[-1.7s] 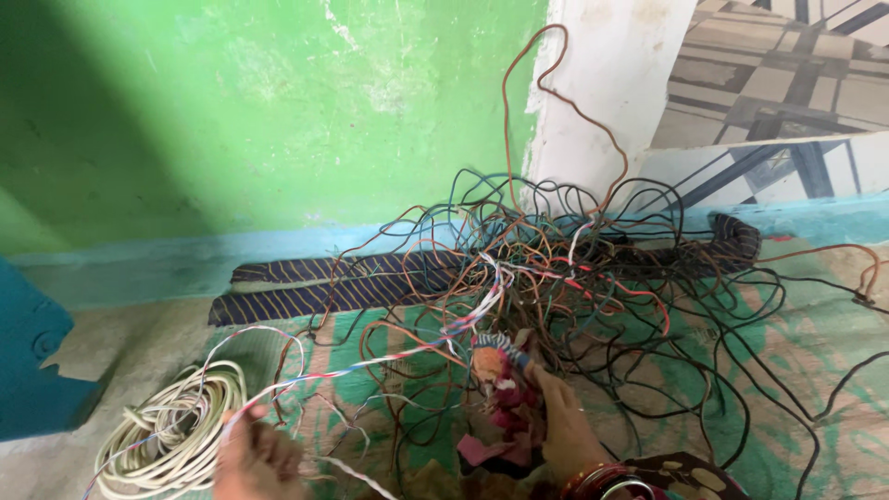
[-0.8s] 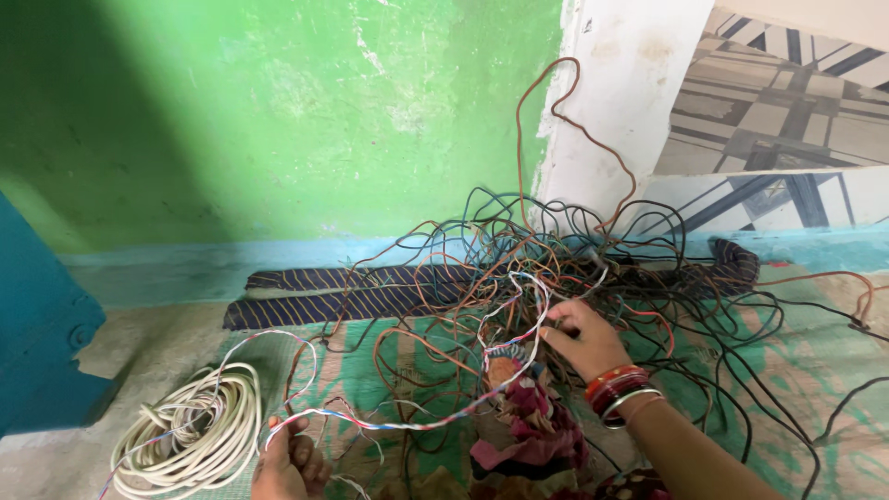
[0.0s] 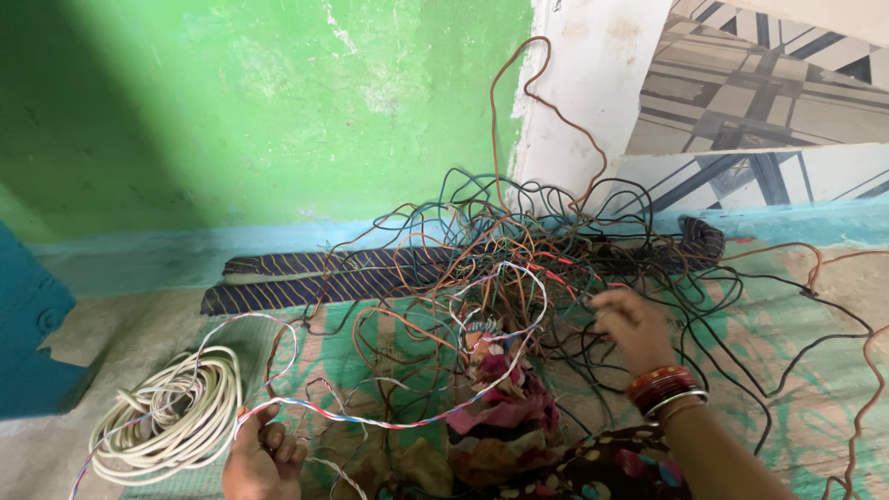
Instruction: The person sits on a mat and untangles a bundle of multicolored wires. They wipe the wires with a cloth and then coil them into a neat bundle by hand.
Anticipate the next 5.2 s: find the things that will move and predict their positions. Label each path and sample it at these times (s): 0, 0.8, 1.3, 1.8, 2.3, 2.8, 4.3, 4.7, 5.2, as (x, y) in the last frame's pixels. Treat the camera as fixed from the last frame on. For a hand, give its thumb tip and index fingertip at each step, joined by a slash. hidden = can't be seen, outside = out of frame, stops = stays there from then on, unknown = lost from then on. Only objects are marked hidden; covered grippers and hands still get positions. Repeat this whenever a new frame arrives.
twisted white, red and blue wire: (382, 424) (359, 413) (358, 410) (360, 419) (368, 410) (374, 414) (379, 489) (266, 470) (363, 382)
pink patterned cloth: (503, 396) (481, 394) (494, 410) (525, 393) (606, 409) (586, 461) (502, 335) (387, 388) (481, 345)
left hand: (256, 412)/(273, 414) (241, 405)/(263, 411) (249, 385)/(269, 388) (260, 389)/(277, 390) (269, 391)/(286, 391) (292, 395)/(302, 396) (241, 417)/(199, 382) (390, 389)/(400, 395) (278, 391)/(277, 394)
right hand: (603, 315)/(598, 306) (487, 411)/(494, 369) (502, 435)/(499, 400) (573, 349)/(564, 329) (625, 367)/(605, 339) (599, 475)/(565, 415) (530, 330)/(529, 308) (420, 378)/(424, 352) (502, 357)/(505, 331)

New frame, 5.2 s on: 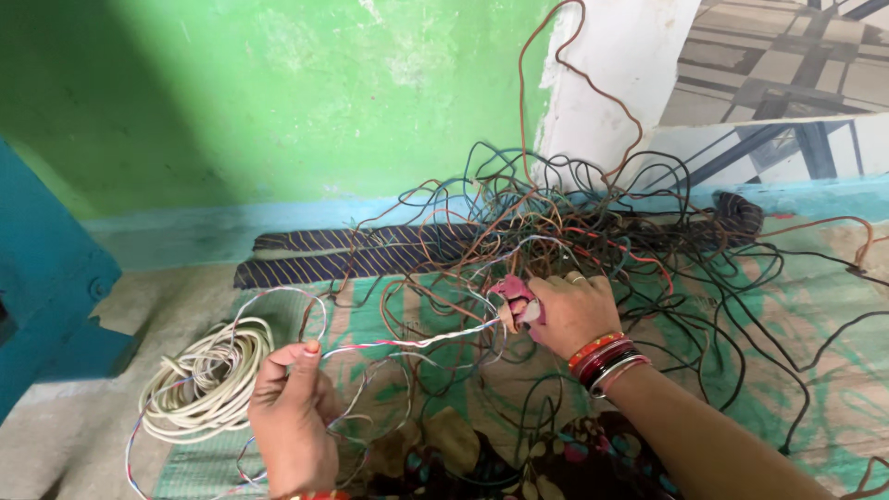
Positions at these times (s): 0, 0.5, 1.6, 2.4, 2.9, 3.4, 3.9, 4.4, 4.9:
twisted white, red and blue wire: (396, 343) (331, 404) (388, 337) (419, 322) (396, 279) (328, 299) (286, 325) (270, 345) (273, 346)
pink patterned cloth: (518, 303) (469, 356) (580, 363) stops
dark green wire: hidden hidden hidden hidden hidden hidden (374, 323) (410, 359) (623, 271)
left hand: (315, 349)/(314, 352) (444, 381)/(428, 362) (341, 355)/(330, 360) (318, 353)/(312, 361) (286, 361)/(285, 373) (331, 363)/(282, 326) (328, 341)/(331, 328) (300, 346)/(303, 336) (308, 355)/(308, 346)
right hand: (535, 322)/(538, 296) (492, 355)/(495, 341) (517, 335)/(523, 317) (584, 305)/(576, 313) (564, 205)/(547, 218) (351, 291)/(349, 301) (370, 310)/(374, 283) (440, 345)/(433, 343) (695, 193)/(690, 199)

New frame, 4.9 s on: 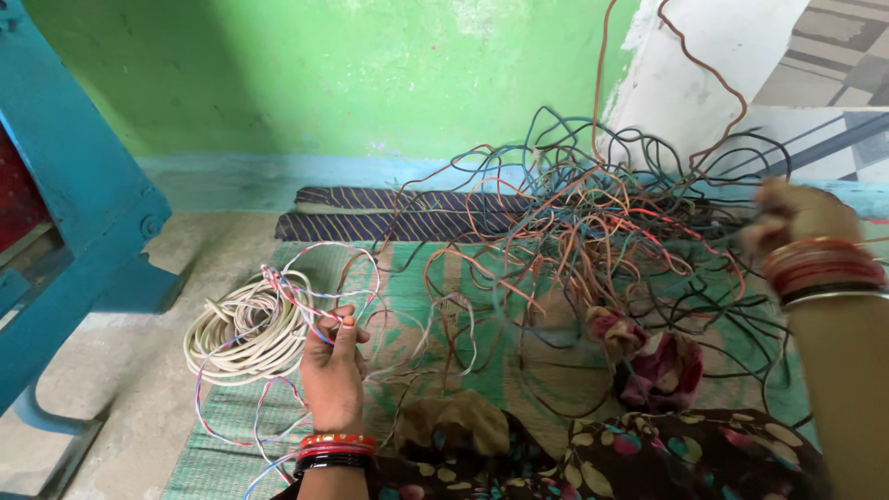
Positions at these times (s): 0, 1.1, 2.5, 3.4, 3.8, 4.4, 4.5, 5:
twisted white, red and blue wire: (317, 308) (326, 302) (295, 316) (359, 300) (359, 318) (454, 311) (469, 291) (561, 298)
left hand: (350, 320)/(350, 312) (363, 315)/(361, 308) (340, 312)/(338, 306) (398, 327)/(391, 320) (395, 348)/(396, 327) (441, 339)/(440, 320) (451, 317)/(453, 304) (506, 360)/(506, 348)
right hand: (778, 194)/(770, 200) (463, 395)/(442, 372) (440, 342)/(420, 338) (467, 307)/(454, 290) (482, 311)/(486, 274) (507, 307)/(489, 323) (536, 290)/(512, 310) (615, 202)/(610, 191)

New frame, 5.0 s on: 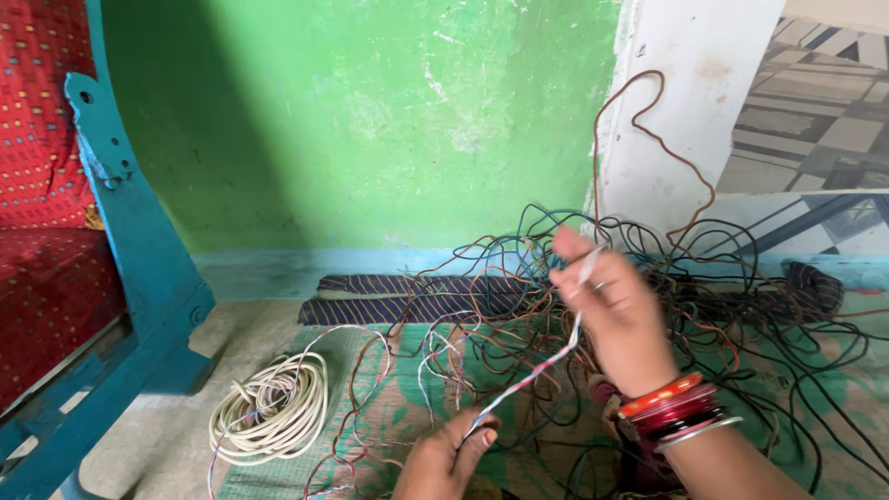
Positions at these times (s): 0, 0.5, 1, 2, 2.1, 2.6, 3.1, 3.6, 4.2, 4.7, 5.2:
twisted white, red and blue wire: (535, 372) (513, 391) (556, 339) (555, 314) (587, 289) (659, 293) (511, 358) (606, 292) (532, 402) (583, 291) (529, 413)
left hand: (492, 434)/(493, 421) (457, 368)/(459, 363) (561, 466)/(558, 444) (528, 428)/(539, 437) (519, 439)/(530, 449) (471, 423)/(470, 428) (413, 319)/(415, 315) (510, 423)/(508, 419) (453, 368)/(453, 355) (508, 415)/(524, 417) (449, 404)/(450, 400)
right hand: (569, 286)/(565, 276) (550, 399)/(503, 421) (616, 279)/(588, 244) (658, 323)/(615, 294) (708, 286)/(672, 259) (689, 228)/(700, 198) (545, 385)/(516, 382) (683, 262)/(615, 238) (549, 402)/(519, 416) (653, 278)/(600, 253) (545, 399)/(523, 407)

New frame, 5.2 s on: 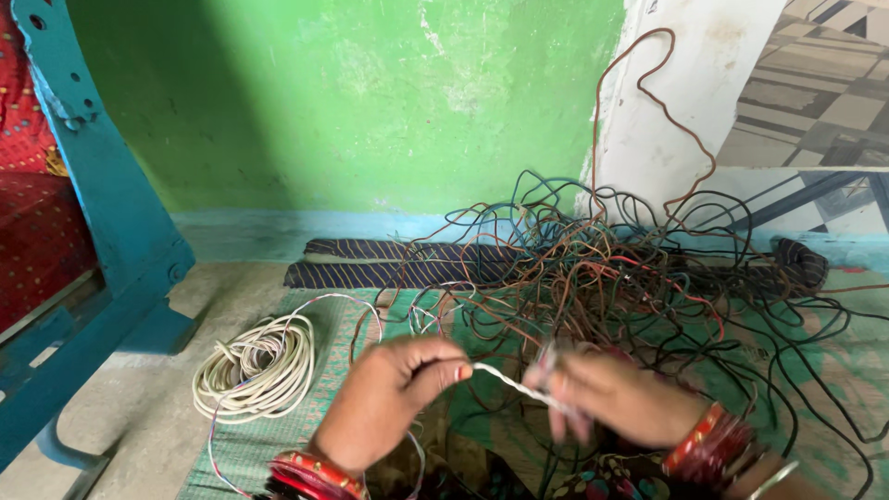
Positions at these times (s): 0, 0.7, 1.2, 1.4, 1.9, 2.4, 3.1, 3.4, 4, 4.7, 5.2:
twisted white, red and blue wire: (542, 385) (577, 290) (539, 424) (559, 346) (612, 302) (556, 365) (573, 339) (553, 421) (642, 277) (579, 392) (611, 292)
left hand: (462, 374)/(462, 370) (539, 435)/(546, 420) (491, 359)/(498, 365) (535, 387)/(548, 380) (519, 429)/(523, 416) (511, 364)/(523, 370) (557, 425)/(556, 399) (539, 386)/(524, 378) (553, 420)/(546, 407) (538, 347)/(549, 352) (550, 431)/(550, 400)
right hand: (558, 372)/(533, 379) (553, 317)/(549, 285) (573, 409)/(523, 441) (644, 324)/(560, 328) (602, 321)/(586, 289) (608, 358)/(540, 347) (562, 378)/(557, 350) (580, 406)/(536, 430) (637, 296)/(616, 252) (635, 405)/(577, 400) (587, 328)/(588, 283)

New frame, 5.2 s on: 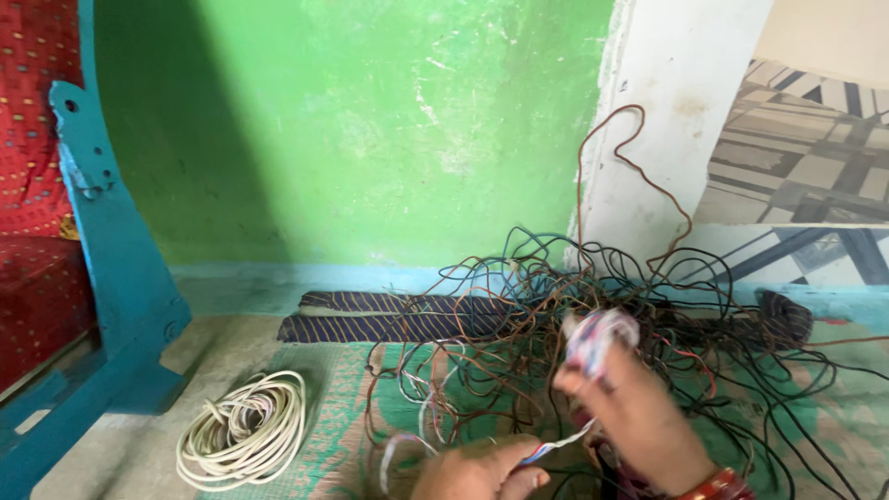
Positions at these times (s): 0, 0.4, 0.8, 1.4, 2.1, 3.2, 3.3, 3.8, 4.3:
twisted white, red and blue wire: (597, 344) (542, 446) (586, 373) (545, 456) (631, 355) (634, 396) (718, 354) (614, 365) (597, 431)
left hand: (541, 488)/(541, 454) (513, 412)/(502, 413) (557, 442)/(560, 432) (507, 459)/(498, 443) (572, 497)/(566, 469) (547, 448)/(537, 459) (539, 477)/(520, 488) (520, 444)/(507, 425) (509, 422)/(506, 413)
right hand: (575, 381)/(575, 336) (591, 449)/(545, 431) (655, 384)/(584, 345) (566, 463)/(551, 433) (659, 363)/(622, 323) (743, 397)/(671, 372) (821, 369)/(766, 333) (591, 399)/(591, 374) (665, 430)/(596, 411)

